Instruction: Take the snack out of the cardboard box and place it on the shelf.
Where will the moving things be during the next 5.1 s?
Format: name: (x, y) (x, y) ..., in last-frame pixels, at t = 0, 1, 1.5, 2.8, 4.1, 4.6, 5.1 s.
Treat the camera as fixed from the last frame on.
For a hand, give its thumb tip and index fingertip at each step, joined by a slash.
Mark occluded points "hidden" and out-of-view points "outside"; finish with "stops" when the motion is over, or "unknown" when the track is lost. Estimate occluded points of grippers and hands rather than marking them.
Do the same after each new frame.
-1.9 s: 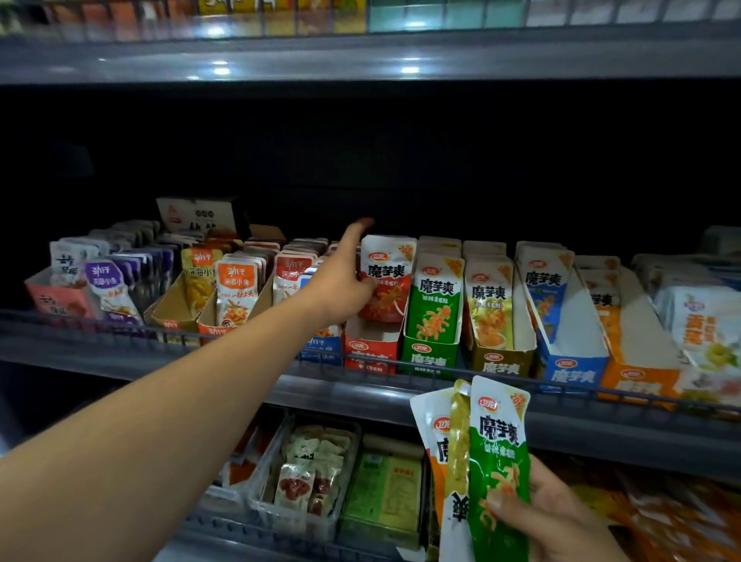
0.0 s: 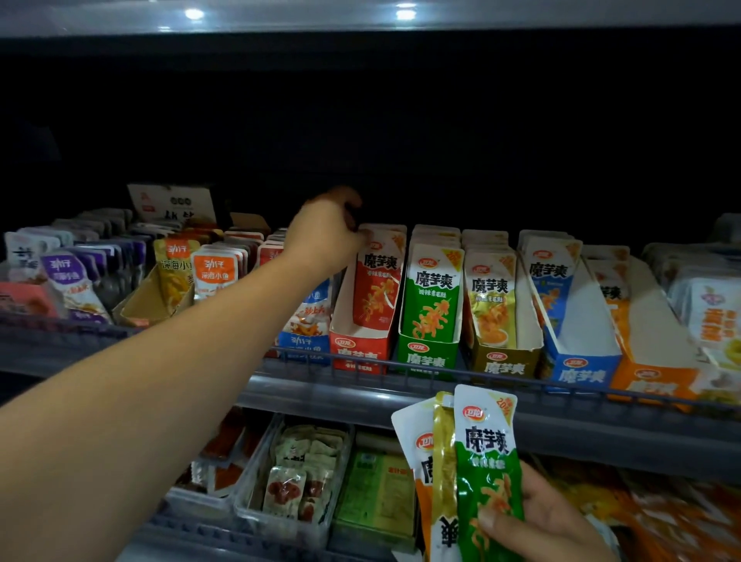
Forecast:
green konjac snack packet: hidden (483, 511) (507, 519) (554, 461) (532, 507) (559, 364) (434, 265)
yellow konjac snack packet: hidden (428, 501) (461, 539) (488, 486) (458, 548) (463, 469) (428, 440)
orange konjac snack packet: hidden (394, 518) outside outside (420, 513) (419, 446) (385, 418)
red konjac snack packet: hidden hidden (387, 504) (367, 503) (382, 491) (377, 428) (348, 403)

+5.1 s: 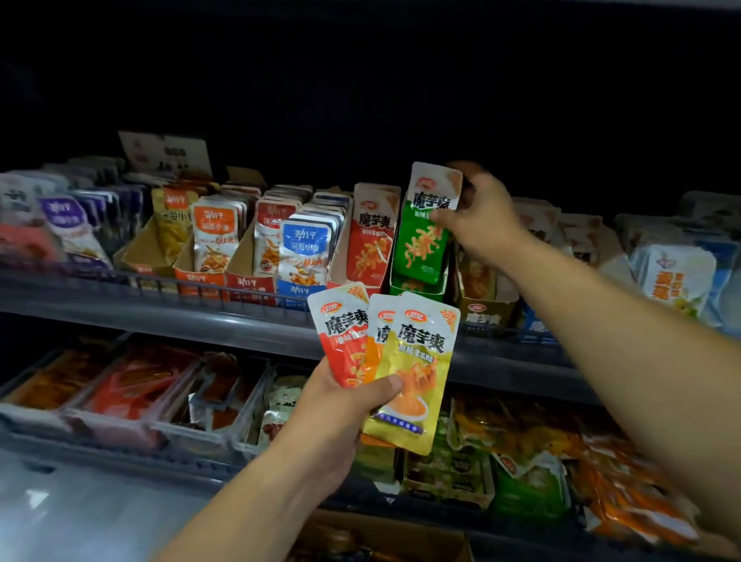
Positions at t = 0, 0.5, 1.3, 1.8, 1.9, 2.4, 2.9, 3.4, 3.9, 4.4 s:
green konjac snack packet: (426, 224) (422, 257) stops
yellow konjac snack packet: (413, 373) (419, 371) (504, 229) (482, 259) stops
orange konjac snack packet: (377, 353) (379, 357) (441, 368) (465, 367) (477, 375) (647, 246) (597, 275) (585, 269) (579, 253) (583, 252)
red konjac snack packet: (345, 341) (348, 339) (383, 339) (405, 338) (418, 342) (479, 366) (492, 374) (483, 373) (479, 370) (477, 373)
orange snack display box: (610, 332) (610, 332) (610, 332) (610, 332) (610, 332) (610, 332) (610, 332) (605, 332) (588, 310) (594, 310)
left hand: (399, 386)/(392, 352) (405, 385)/(393, 353) (431, 374)/(429, 351) (450, 373)/(444, 350) (462, 377)/(456, 353) (508, 385)/(501, 367) (530, 394)/(510, 370) (517, 395)/(503, 371) (511, 390)/(498, 370) (511, 392)/(493, 372)
right hand: (430, 217)/(439, 181) (440, 239)/(455, 223) (522, 197)/(528, 175) (480, 286)/(486, 280) (481, 330)/(479, 314) (678, 208)/(677, 193) (592, 282)/(600, 233) (579, 270)/(581, 218) (589, 245)/(589, 207) (579, 260)/(582, 245)

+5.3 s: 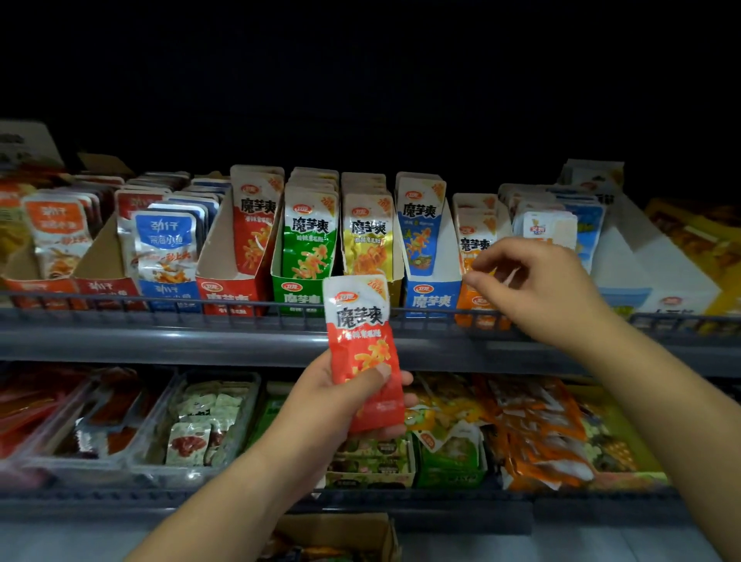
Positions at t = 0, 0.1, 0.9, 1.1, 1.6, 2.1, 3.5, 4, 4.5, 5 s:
red konjac snack packet: (364, 352) (375, 352) (312, 229) (261, 178) (249, 230) (250, 230) hidden hidden hidden hidden
left hand: (387, 366)/(387, 349) (392, 363)/(396, 349) (218, 282)/(226, 267) (224, 299)/(225, 266) (205, 288)/(210, 260) (195, 285)/(196, 261) outside outside outside outside
right hand: (467, 275)/(470, 264) (432, 291)/(437, 265) (328, 194)/(344, 175) (263, 142)/(286, 122) (241, 213)/(247, 173) (254, 205)/(266, 175) outside outside outside outside

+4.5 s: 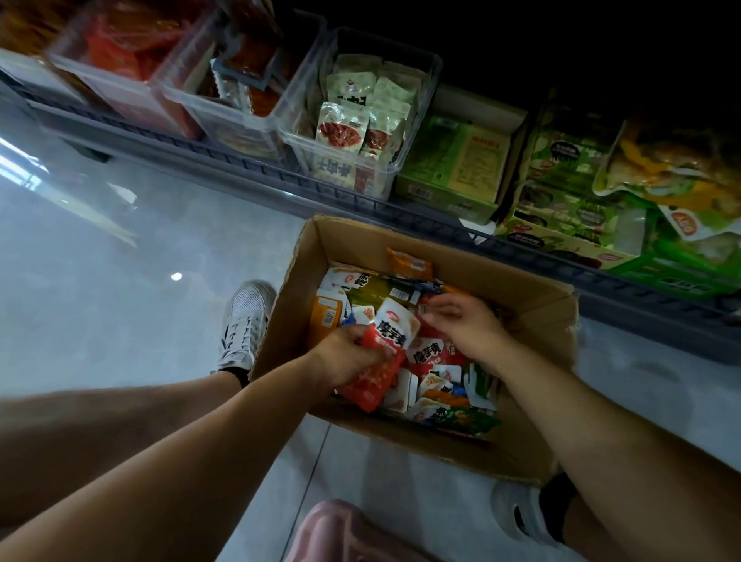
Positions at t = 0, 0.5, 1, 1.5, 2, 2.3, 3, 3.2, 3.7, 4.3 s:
bunch of red snack packets: (380, 355) (353, 347) (361, 346) (377, 345) (360, 339) (362, 341) (374, 328) (377, 330) (362, 333) (364, 335)
red konjac snack packet: hidden (420, 333) (439, 318) (402, 346) (367, 340) (369, 342) (374, 326) (376, 325) hidden hidden
red konjac snack packet: hidden hidden hidden hidden (425, 351) (425, 350) (412, 328) (406, 341) (372, 336) (373, 337)
left hand: (395, 351)/(387, 336) (364, 343)/(358, 333) (370, 340)/(367, 329) (407, 343)/(392, 330) (367, 337)/(360, 319) (369, 335)/(362, 317) (386, 324)/(389, 313) (398, 337)/(394, 312) (369, 336)/(357, 309) (367, 338)/(355, 313)
right hand: (421, 318)/(422, 303) (424, 357)/(432, 314) (423, 332)/(436, 312) (452, 293)/(415, 318) (428, 354)/(436, 322) (423, 350)/(438, 337) (412, 319)/(418, 293) (396, 328)/(407, 310) (433, 333)/(439, 308) (423, 339)/(438, 303)

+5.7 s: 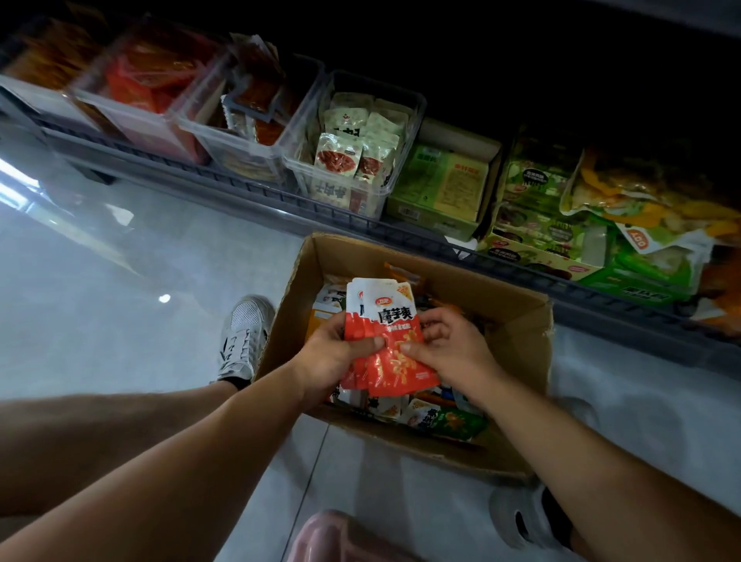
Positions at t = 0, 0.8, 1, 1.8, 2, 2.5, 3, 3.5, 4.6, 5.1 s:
bunch of red snack packets: (376, 337) (360, 340) (359, 339) (376, 343) (374, 344) (363, 345) (360, 344) (382, 328) hidden hidden
red konjac snack packet: (399, 338) (369, 341) (368, 340) hidden hidden hidden hidden hidden hidden hidden
red konjac snack packet: hidden (419, 364) (431, 333) (401, 352) (392, 351) (373, 349) (369, 347) hidden hidden hidden
red konjac snack packet: hidden (426, 326) hidden hidden hidden (425, 333) (426, 337) (404, 327) hidden hidden
left hand: (386, 343)/(377, 321) (365, 340)/(350, 319) (364, 338)/(351, 317) (383, 340)/(378, 320) (391, 344)/(376, 322) (369, 344)/(353, 322) (365, 339)/(348, 320) (386, 329)/(373, 310) unknown
right hand: (400, 344)/(417, 319) (420, 349)/(426, 348) (447, 305)/(448, 307) (399, 334)/(409, 318) (391, 333)/(402, 320) (421, 349)/(430, 322) (433, 330)/(434, 326) (406, 318)/(407, 320) unknown

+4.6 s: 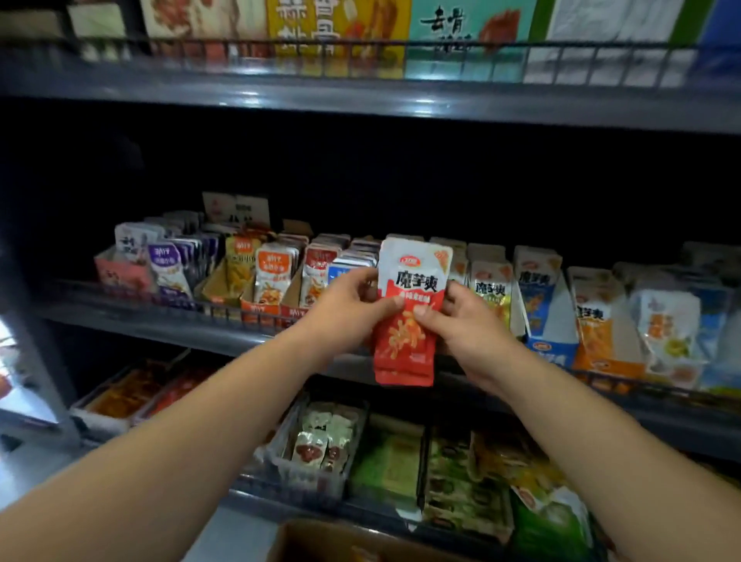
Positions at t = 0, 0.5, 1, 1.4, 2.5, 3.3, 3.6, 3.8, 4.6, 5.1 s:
bunch of red snack packets: (409, 309) (394, 256) (396, 283) (394, 289) (398, 280) (395, 280) (395, 283) (395, 283) hidden hidden
red konjac snack packet: (411, 309) (395, 258) (396, 284) (394, 290) (398, 281) (396, 281) (395, 284) (395, 284) hidden hidden
left hand: (399, 298)/(393, 281) (387, 247)/(381, 228) (386, 272)/(377, 248) (375, 296)/(371, 285) (381, 304)/(372, 296) (370, 297)/(366, 296) (361, 328)/(354, 326) (349, 401)/(340, 390) outside outside
right hand: (412, 308)/(413, 291) (397, 254)/(408, 229) (393, 292)/(408, 254) (384, 298)/(414, 230) (399, 282)/(407, 235) (407, 279)/(418, 243) (409, 382)/(410, 353) (400, 486)/(401, 451) outside outside

